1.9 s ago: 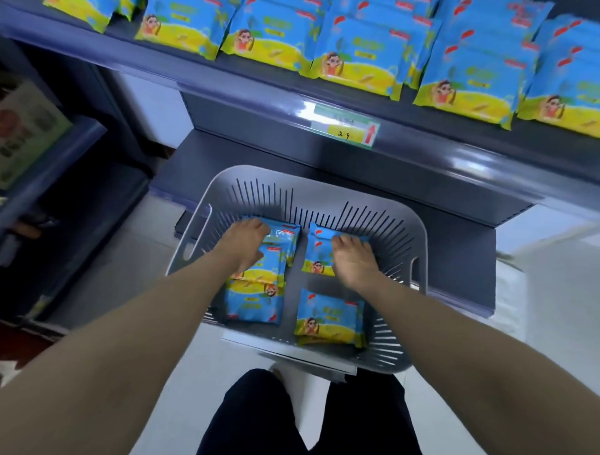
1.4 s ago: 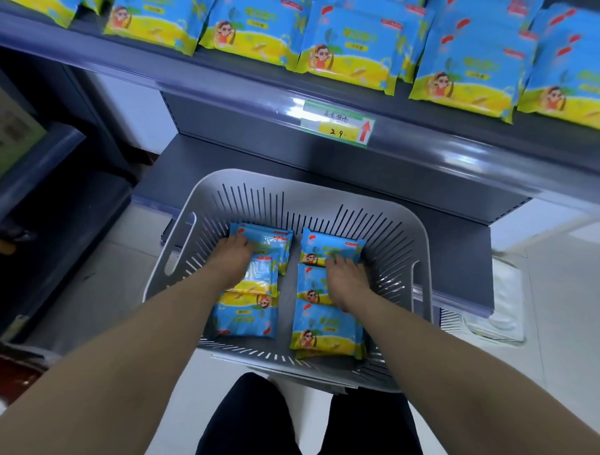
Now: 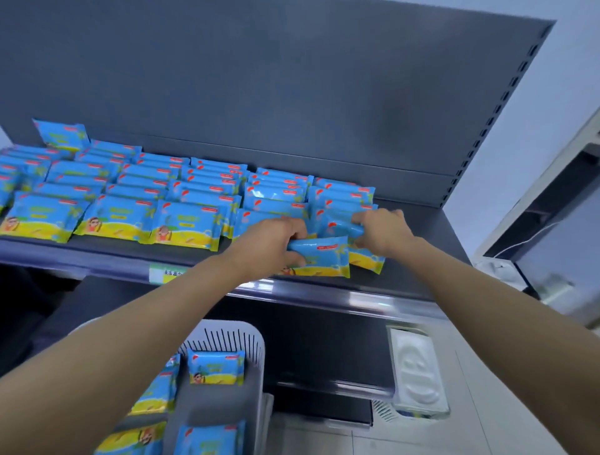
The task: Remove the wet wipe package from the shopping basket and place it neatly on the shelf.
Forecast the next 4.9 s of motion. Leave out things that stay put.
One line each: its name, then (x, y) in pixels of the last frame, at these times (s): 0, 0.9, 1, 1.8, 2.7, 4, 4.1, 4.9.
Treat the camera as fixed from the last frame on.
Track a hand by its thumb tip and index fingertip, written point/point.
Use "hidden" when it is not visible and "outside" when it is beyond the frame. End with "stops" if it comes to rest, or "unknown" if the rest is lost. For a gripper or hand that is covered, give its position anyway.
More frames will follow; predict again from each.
blue and yellow wet wipe pack: (316, 257) (342, 248) (341, 244) (341, 244) (341, 244) hidden hidden hidden
blue and yellow wet wipe pack: (354, 242) (341, 220) (341, 220) (341, 220) hidden hidden hidden hidden
blue and yellow wet wipe pack: (155, 392) (155, 392) (155, 392) (155, 392) (151, 389) (269, 240) (270, 242) (276, 239)
blue and yellow wet wipe pack: (217, 367) (217, 367) (217, 367) (217, 367) (214, 383) (342, 253) (340, 250) (337, 243)
left hand: (302, 262)/(294, 247) (334, 231)/(330, 208) (311, 231)/(308, 207) (118, 382)/(123, 358) (129, 390)/(139, 371) (245, 243)/(244, 222) (249, 243)/(248, 223) (261, 235)/(261, 210)
right hand: (353, 239)/(358, 230) (361, 188)/(356, 175) (341, 192)/(337, 176) (206, 372)/(198, 353) (221, 391)/(225, 362) (342, 256)/(342, 234) (339, 252)/(342, 228) (324, 241)/(322, 220)

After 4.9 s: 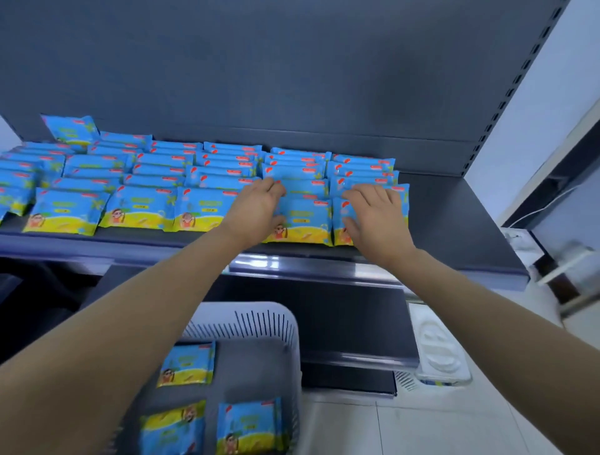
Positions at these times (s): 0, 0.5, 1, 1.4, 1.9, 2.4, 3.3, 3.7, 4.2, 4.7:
blue and yellow wet wipe pack: (361, 220) (377, 224) stops
blue and yellow wet wipe pack: (173, 429) (173, 429) (179, 434) (181, 435) (170, 385) (114, 239) (154, 216) (135, 219) stops
blue and yellow wet wipe pack: (248, 427) (248, 427) (245, 430) (251, 431) (223, 350) (196, 216) (202, 222) (211, 223) stops
blue and yellow wet wipe pack: hidden hidden (202, 450) (202, 450) (202, 450) (202, 450) (202, 450) (202, 450) (202, 450) (236, 437)
left hand: (284, 217)/(282, 191) (166, 363)/(173, 339) (165, 437)/(181, 396) (163, 437)/(173, 411) (152, 394)/(157, 379) (70, 234)/(78, 227) (136, 210)/(140, 185) (142, 278)/(148, 258) (154, 342)/(166, 320) (169, 379)/(175, 356)
right hand: (350, 219)/(347, 198) (227, 378)/(218, 358) (249, 443)/(248, 397) (257, 432)/(261, 398) (231, 351)/(228, 334) (201, 218)/(196, 191) (204, 222)/(204, 199) (198, 305)/(199, 287) (227, 351)/(229, 331) (260, 440)/(254, 401)

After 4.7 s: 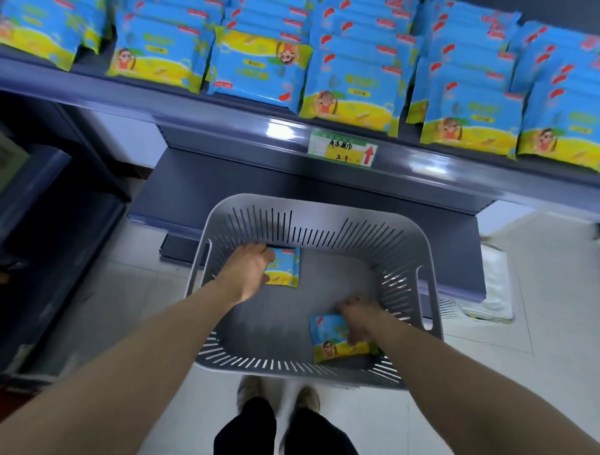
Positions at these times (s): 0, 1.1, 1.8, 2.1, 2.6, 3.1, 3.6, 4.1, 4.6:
blue and yellow wet wipe pack: (341, 337) (328, 263) (236, 21) (157, 1) (123, 28) (148, 8) (158, 39) stops
blue and yellow wet wipe pack: (278, 266) (276, 275) (168, 109) (67, 35) (74, 50) (98, 30) (92, 48) (74, 40) (74, 40)
left hand: (268, 274)/(271, 253) (255, 273)/(263, 257) (112, 100)/(105, 69) outside (9, 15)/outside (55, 12)/outside (66, 23)/outside (226, 60)/(240, 15) (250, 41)/(247, 26)
right hand: (354, 342)/(342, 307) (341, 265)/(343, 250) (284, 55)/(276, 4) (202, 27)/outside (145, 45)/(150, 5) (164, 23)/outside outside (361, 49)/(364, 25) (321, 51)/(340, 24)

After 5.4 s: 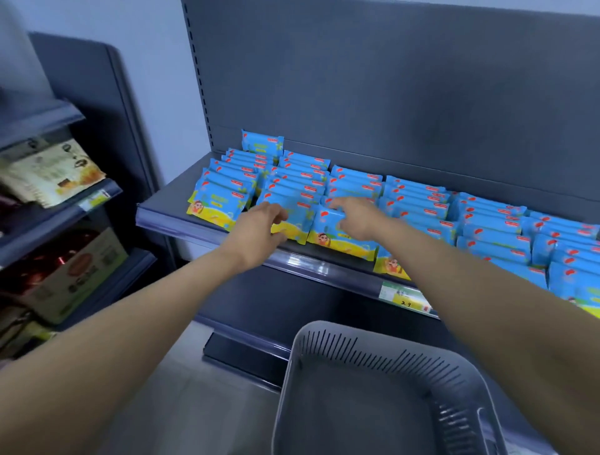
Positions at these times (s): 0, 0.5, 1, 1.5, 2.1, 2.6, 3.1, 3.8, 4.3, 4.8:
blue and yellow wet wipe pack: (344, 233) (323, 248) stops
blue and yellow wet wipe pack: (217, 205) (217, 205) (229, 213) (235, 215) (232, 208) (230, 206) (232, 203) (246, 183) stops
row of blue wet wipe packs: (240, 169) (240, 169) (240, 172) (249, 177) (251, 176) (250, 175) (251, 170) (255, 158) stops
left hand: (285, 232)/(284, 214) (247, 210)/(247, 192) (204, 195)/(209, 152) (216, 203)/(221, 154) (217, 192)/(222, 153) (214, 190)/(222, 157) (215, 187)/(220, 155) (234, 173)/(229, 131) (227, 167)/(235, 129) (228, 173)/(234, 134)
right hand: (344, 220)/(330, 206) (319, 199)/(319, 182) (250, 174)/(259, 156) (244, 167)/(258, 149) (234, 160)/(255, 160) (225, 159)/(250, 166) (232, 157)/(249, 148) (262, 131)/(271, 124) (257, 131)/(268, 137) (264, 129)/(273, 139)

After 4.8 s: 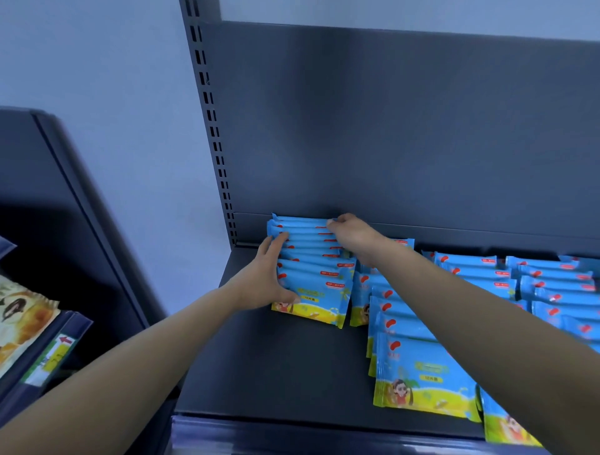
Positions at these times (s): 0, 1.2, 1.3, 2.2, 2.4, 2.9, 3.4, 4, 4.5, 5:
blue and yellow wet wipe pack: (427, 377) (427, 377) (427, 377) (427, 377) (427, 377) (427, 377) (425, 378) (412, 354) (409, 342) (399, 307)
row of blue wet wipe packs: (389, 300) (389, 300) (389, 300) (389, 300) (389, 300) (389, 300) (409, 292) (400, 281) (404, 274) (390, 253)
left hand: (299, 299)/(287, 231) (300, 292)/(272, 237) (298, 291)/(269, 238) (302, 285)/(283, 241) (298, 284)/(282, 241) (307, 293)/(284, 235) (414, 379)/(408, 296) (400, 353)/(389, 277) (398, 338)/(389, 268) (388, 315)/(382, 248)
right hand: (329, 217)/(333, 222) (332, 219)/(327, 229) (334, 219)/(330, 230) (353, 220)/(354, 225) (358, 223)/(356, 226) (373, 223)/(369, 223) (401, 276)/(393, 240) (382, 271)/(397, 248) (391, 266)/(395, 256) (400, 248)/(398, 221)

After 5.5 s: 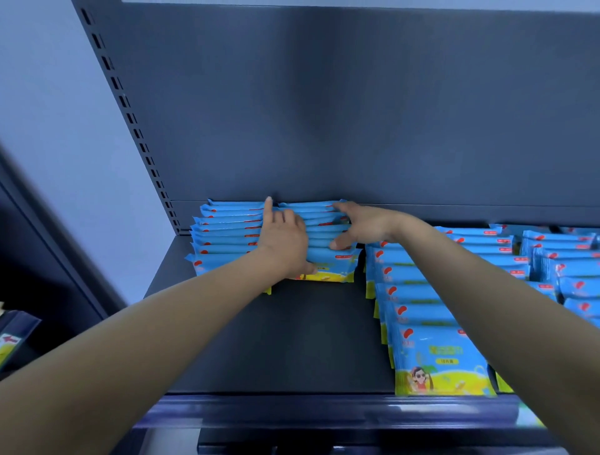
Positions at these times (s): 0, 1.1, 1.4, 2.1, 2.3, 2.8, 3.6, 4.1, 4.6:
left hand: (321, 264)/(296, 213) (321, 266)/(314, 223) (321, 262)/(311, 213) (271, 285)/(275, 212) (244, 271)/(254, 214) (275, 275)/(271, 210) (309, 257)/(284, 206) (307, 264)/(292, 198) (306, 263)/(297, 197)
right hand: (329, 244)/(334, 202) (355, 212)/(349, 213) (354, 201)/(352, 209) (335, 254)/(328, 212) (322, 255)/(310, 212) (324, 264)/(317, 207) (329, 260)/(347, 208) (330, 261)/(346, 206) (331, 261)/(350, 203)

